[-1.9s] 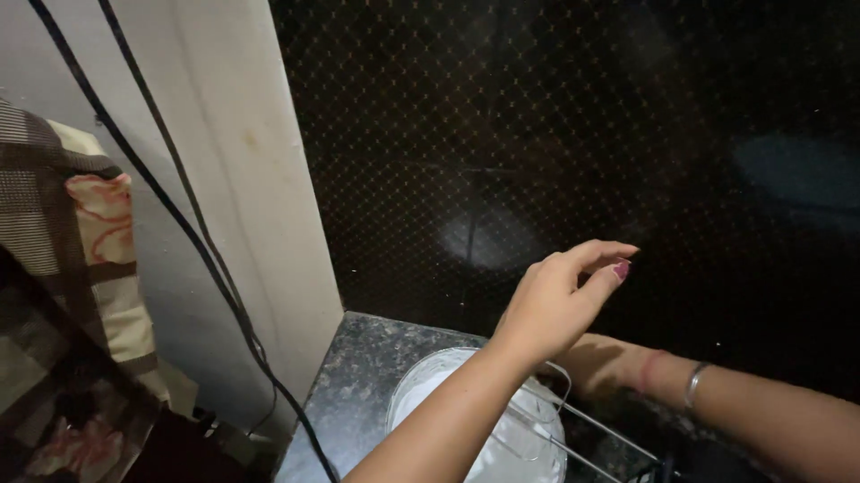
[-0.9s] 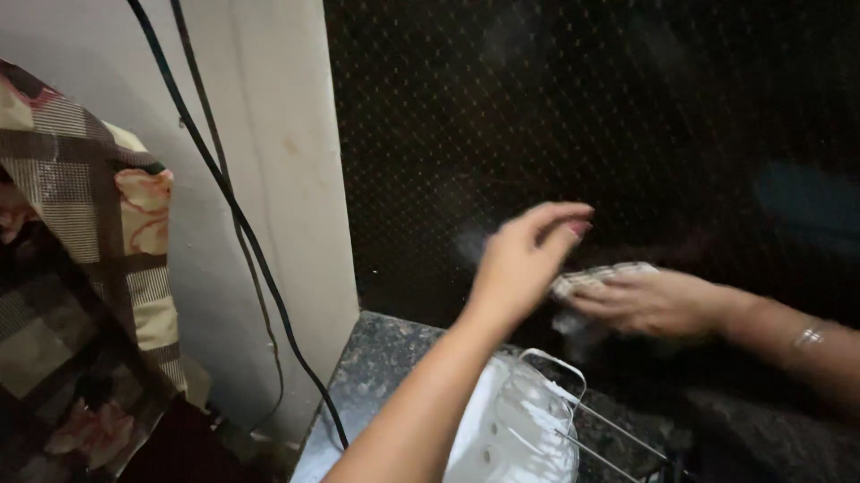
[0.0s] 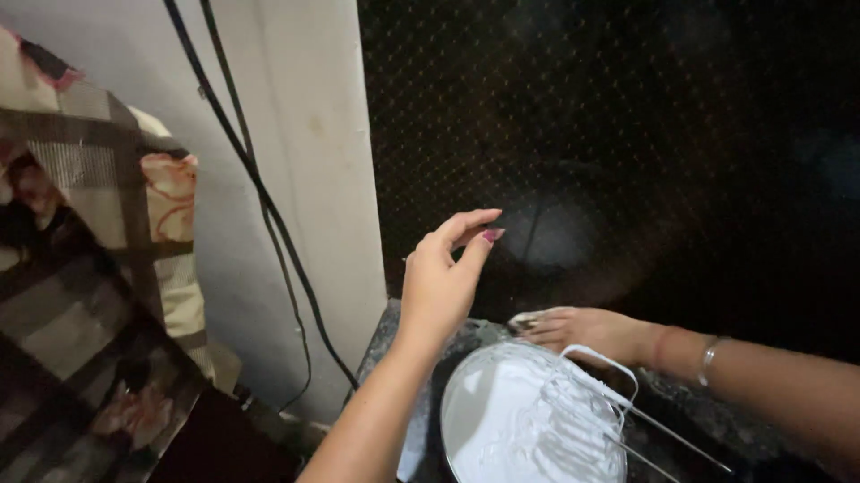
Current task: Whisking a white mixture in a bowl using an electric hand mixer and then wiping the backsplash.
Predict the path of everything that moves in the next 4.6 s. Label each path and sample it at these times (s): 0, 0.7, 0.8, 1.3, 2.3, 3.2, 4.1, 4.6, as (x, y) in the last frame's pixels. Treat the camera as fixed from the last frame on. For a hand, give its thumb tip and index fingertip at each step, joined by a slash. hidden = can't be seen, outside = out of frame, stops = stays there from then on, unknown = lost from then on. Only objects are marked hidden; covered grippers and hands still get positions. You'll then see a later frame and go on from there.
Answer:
checkered cloth: (527, 322) (684, 414) (672, 404) (681, 408) (699, 416) stops
steel bowl of white cream: (532, 427) (532, 427) (532, 427) (532, 427) outside outside outside outside
left hand: (484, 236)/(491, 213) (526, 325)/(535, 303) (508, 339)/(514, 319) (419, 392)/(426, 374) outside outside outside outside
right hand: (563, 368)/(525, 351) (725, 458)/(694, 467) (729, 442)/(697, 440) outside/(620, 436) outside outside outside outside

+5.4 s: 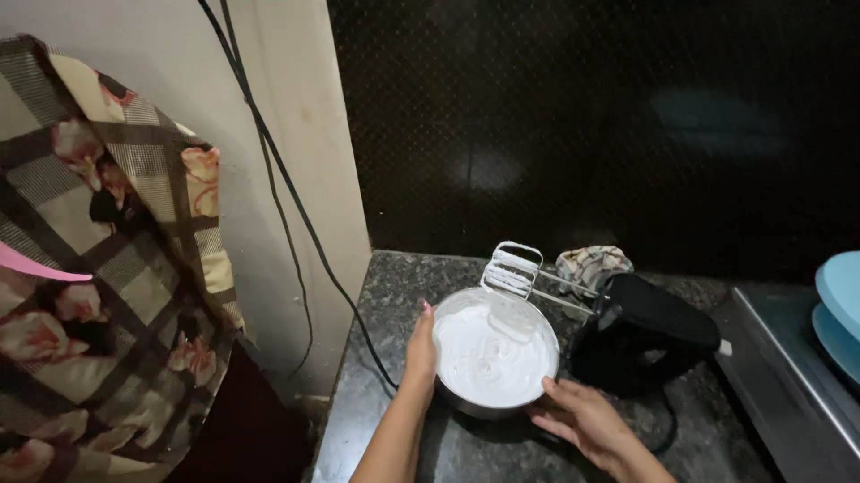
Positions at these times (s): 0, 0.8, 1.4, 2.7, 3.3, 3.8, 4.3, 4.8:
steel bowl of white cream: (492, 352) (486, 342) (484, 331) (483, 329) (482, 331) (495, 337) stops
left hand: (425, 309)/(435, 309) (419, 311)/(428, 306) (418, 304)/(426, 296) (414, 304)/(423, 294) (415, 305)/(423, 299) (428, 310)/(436, 304) (439, 294)/(402, 280) (454, 290)/(437, 274)
right hand: (550, 377)/(534, 390) (539, 335)/(542, 323) (543, 328)/(541, 315) (540, 321)/(534, 307) (538, 320)/(533, 311) (554, 329)/(548, 320) stops

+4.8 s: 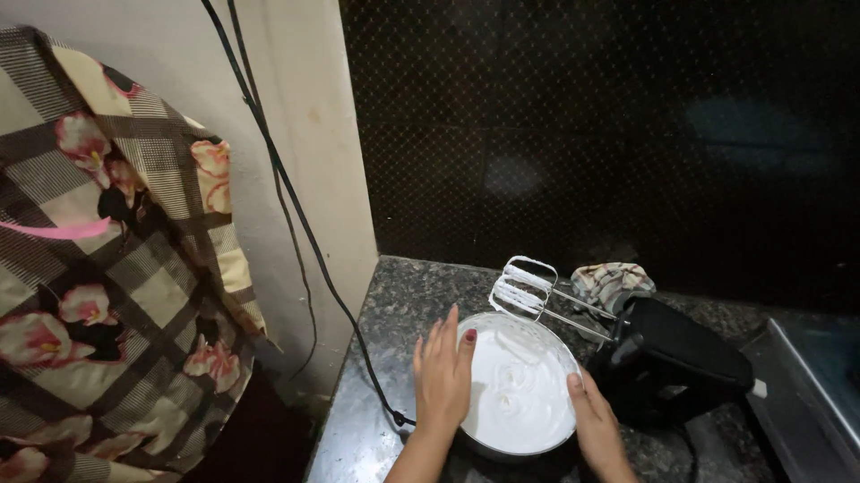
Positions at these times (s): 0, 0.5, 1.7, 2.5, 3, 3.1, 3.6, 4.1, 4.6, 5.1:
steel bowl of white cream: (513, 385) (517, 387) (515, 389) (514, 387) (512, 388) (512, 388) (505, 390) (502, 398) (495, 402) (507, 402)
left hand: (470, 335)/(452, 311) (484, 338)/(459, 313) (434, 337)/(439, 335) (441, 338)/(430, 332) (443, 321)/(457, 326) (444, 319)/(460, 324) (438, 323)/(459, 326) (444, 324)/(464, 324) (442, 326)/(460, 327) (450, 328)/(451, 335)
right hand: (575, 377)/(571, 365) (571, 374)/(578, 361) (569, 378)/(586, 359) (566, 353)/(563, 340) (562, 350)/(561, 338) (563, 352)/(564, 338) (564, 357)/(565, 344) (563, 382)/(574, 366) (559, 384)/(570, 370) (566, 381)/(576, 366)

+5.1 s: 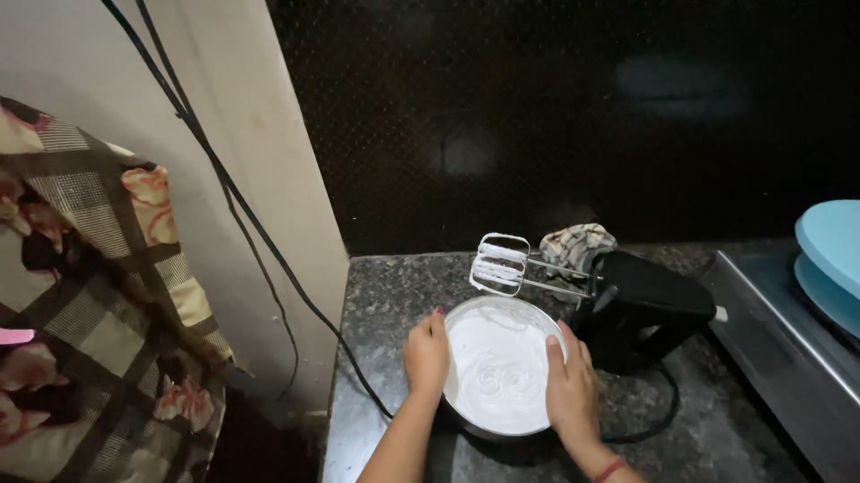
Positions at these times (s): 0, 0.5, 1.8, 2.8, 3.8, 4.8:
black electric hand mixer: (641, 307) (641, 307) (641, 307) (642, 300) (622, 307) (631, 308)
left hand: (436, 310)/(438, 317) (436, 322)/(437, 323) (427, 324)/(428, 328) (437, 303)/(440, 306) (395, 340)/(437, 328) (402, 336)/(438, 332)
right hand: (554, 337)/(560, 322) (562, 332)/(562, 319) (660, 317)/(673, 288) (720, 260)/(699, 247) (685, 246)/(667, 276) (700, 252)/(677, 259)

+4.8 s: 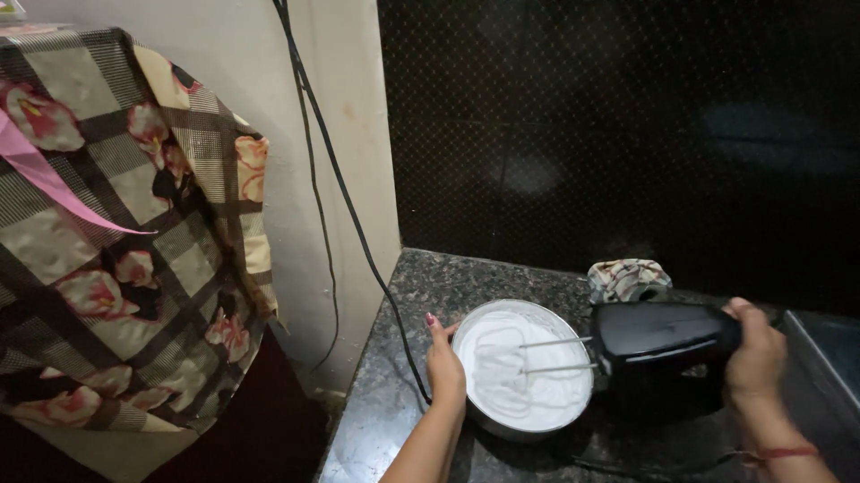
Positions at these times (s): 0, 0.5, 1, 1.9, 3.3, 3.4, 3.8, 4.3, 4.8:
black electric hand mixer: (664, 353) (673, 348) (701, 352) (643, 362) (609, 352) (603, 348) (615, 355) (631, 372) (610, 356)
left hand: (427, 318)/(462, 326) (428, 318)/(460, 322) (426, 319)/(460, 324) (448, 328)/(453, 330) stops
right hand: (747, 305)/(722, 309) (763, 306)/(737, 322) (802, 320)/(775, 317) (666, 267)/(660, 307) (620, 298)/(612, 265) (613, 291)/(608, 248) (628, 279)/(615, 249) (639, 299)/(637, 273) (608, 278)/(608, 287)

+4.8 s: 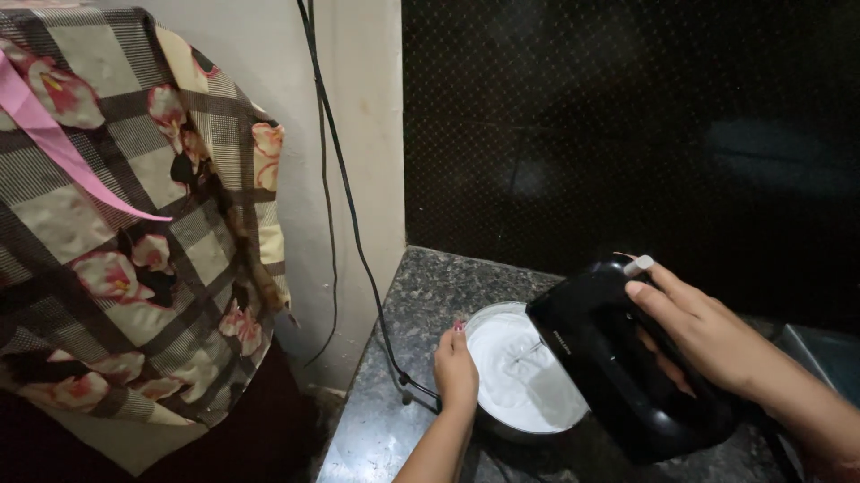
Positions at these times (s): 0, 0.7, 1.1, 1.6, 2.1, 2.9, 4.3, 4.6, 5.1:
black electric hand mixer: (625, 360) (613, 369) (640, 385) (652, 372) (629, 362) (617, 364) (633, 373) (625, 371) (624, 368)
right hand: (627, 282)/(625, 291) (611, 294)/(606, 287) (636, 317)/(642, 296) (657, 301)/(658, 305) (621, 280)/(626, 296) (614, 287)/(612, 296) (631, 299)/(627, 301) (623, 296)/(627, 314) (615, 289)/(623, 306)

